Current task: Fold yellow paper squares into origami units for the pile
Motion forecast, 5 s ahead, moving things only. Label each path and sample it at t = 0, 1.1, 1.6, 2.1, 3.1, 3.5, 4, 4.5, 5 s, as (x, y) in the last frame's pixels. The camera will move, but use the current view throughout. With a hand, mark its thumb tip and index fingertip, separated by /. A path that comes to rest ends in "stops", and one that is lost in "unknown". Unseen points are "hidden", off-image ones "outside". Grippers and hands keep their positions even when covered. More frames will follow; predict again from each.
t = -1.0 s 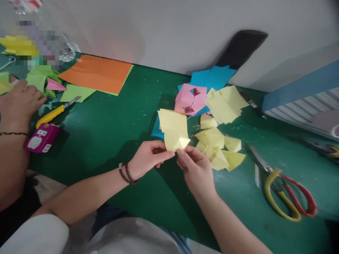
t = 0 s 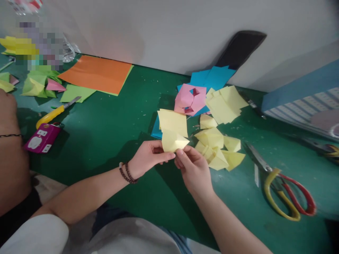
yellow folded origami unit: (174, 142) (173, 147) (171, 145) (173, 153) (171, 146) (174, 148) (168, 153) (170, 161) (172, 158)
left hand: (177, 155)/(175, 151) (176, 153)/(180, 146) (173, 149)/(176, 135) (175, 158)/(181, 141) (174, 152)/(177, 145) (174, 149)/(176, 148) (174, 150)/(177, 149) (177, 162)/(177, 157) (181, 162)/(170, 158)
right hand: (178, 148)/(179, 154) (177, 153)/(174, 154) (176, 156)/(173, 148) (175, 158)/(171, 151) (179, 152)/(186, 146) (180, 156)/(180, 152) (177, 156)/(176, 151) (181, 160)/(179, 136) (174, 169)/(171, 139)

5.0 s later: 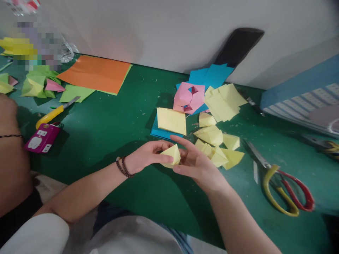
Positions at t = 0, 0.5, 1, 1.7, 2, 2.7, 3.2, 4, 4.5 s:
yellow folded origami unit: (171, 156) (173, 157) (173, 156) (172, 155) (171, 153) (170, 153) (170, 155) (176, 147) (174, 148)
left hand: (180, 159)/(169, 156) (179, 162)/(173, 157) (179, 160)/(173, 157) (176, 160)/(178, 151) (174, 157)/(178, 151) (172, 153)/(178, 151) (172, 147)/(180, 146) (168, 138)/(173, 145) (175, 153)/(179, 147)
right hand: (173, 167)/(170, 137) (172, 167)/(168, 138) (171, 167)/(168, 138) (172, 164)/(169, 137) (175, 157)/(172, 135) (176, 153)/(173, 135) (178, 155)/(174, 136) (185, 145)/(183, 131) (176, 154)/(177, 134)

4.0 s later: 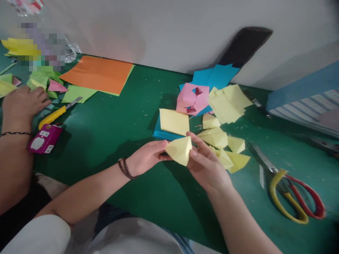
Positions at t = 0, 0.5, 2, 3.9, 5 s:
left hand: (171, 141)/(177, 148) (179, 156)/(183, 150) (179, 161)/(183, 150) (183, 152)/(185, 143) (180, 145)/(183, 142)
right hand: (189, 148)/(186, 133) (179, 157)/(180, 136) (176, 155)/(176, 137) unknown

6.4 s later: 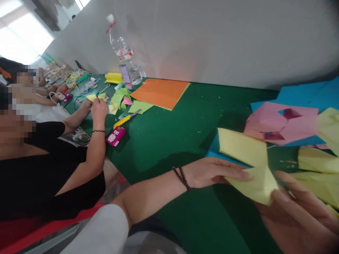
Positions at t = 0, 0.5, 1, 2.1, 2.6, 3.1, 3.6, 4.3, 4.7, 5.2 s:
yellow folded origami unit: (256, 184) (262, 183) (261, 180) hidden outside outside stops
yellow paper square: (243, 147) (243, 147) (243, 147) (243, 147) (243, 147) (243, 147) (238, 165) (216, 194) (218, 189) (226, 192)
left hand: (240, 174)/(254, 177) (239, 172)/(250, 177) (250, 169)/(244, 170) (225, 140)/(231, 159) (209, 132)/(209, 146) (222, 148)/(216, 155) (274, 200)/(245, 195) (208, 208)/(209, 203) (210, 208)/(209, 201) (230, 201)/(226, 190)

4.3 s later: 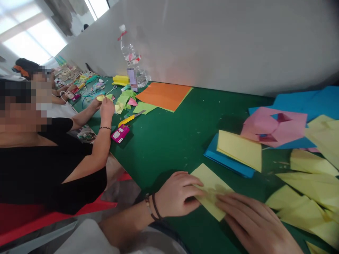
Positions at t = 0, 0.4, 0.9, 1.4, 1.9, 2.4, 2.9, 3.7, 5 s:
yellow paper square: (212, 190) (213, 185) (221, 186) (230, 193) (229, 196) (229, 196) (233, 200) (233, 196) (232, 196)
left hand: (203, 201)/(205, 198) (205, 200)/(205, 195) (222, 192)/(220, 183) (215, 184)/(213, 185) (218, 192)/(217, 192) (218, 193)/(220, 194) (217, 195)/(223, 200) (223, 200)/(224, 201) (220, 197)/(219, 200)
right hand: (228, 212)/(216, 202) (229, 206)/(220, 200) (235, 204)/(227, 201) (246, 196)/(241, 185) (240, 196)/(235, 191) (240, 197)/(233, 190) (242, 198)/(241, 191) (237, 208)/(233, 209) (237, 208)/(234, 211)

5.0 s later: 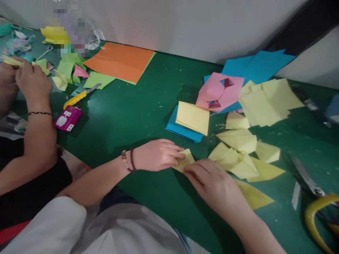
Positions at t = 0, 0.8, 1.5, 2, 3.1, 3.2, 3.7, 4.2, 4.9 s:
yellow folded origami unit: (254, 195) (234, 189) (219, 185) (261, 167) (219, 131) stops
yellow paper square: (185, 161) (187, 164) (189, 162) (191, 163) (192, 164) (192, 162) (198, 156) (193, 167) (181, 170)
left hand: (177, 164)/(176, 166) (174, 165)/(176, 168) (177, 164)/(179, 166) (177, 164)/(181, 166) (178, 161)/(182, 164) (179, 160)/(184, 162) (189, 176)/(195, 148) (184, 163)/(184, 159) (180, 166)/(180, 166)
right hand: (188, 171)/(186, 172) (202, 180)/(207, 184) (243, 197)/(234, 185) (260, 172)/(257, 161) (214, 164)/(214, 149) (197, 175)/(204, 158) (213, 167)/(215, 146) (199, 160)/(197, 165) (192, 163)/(189, 164)

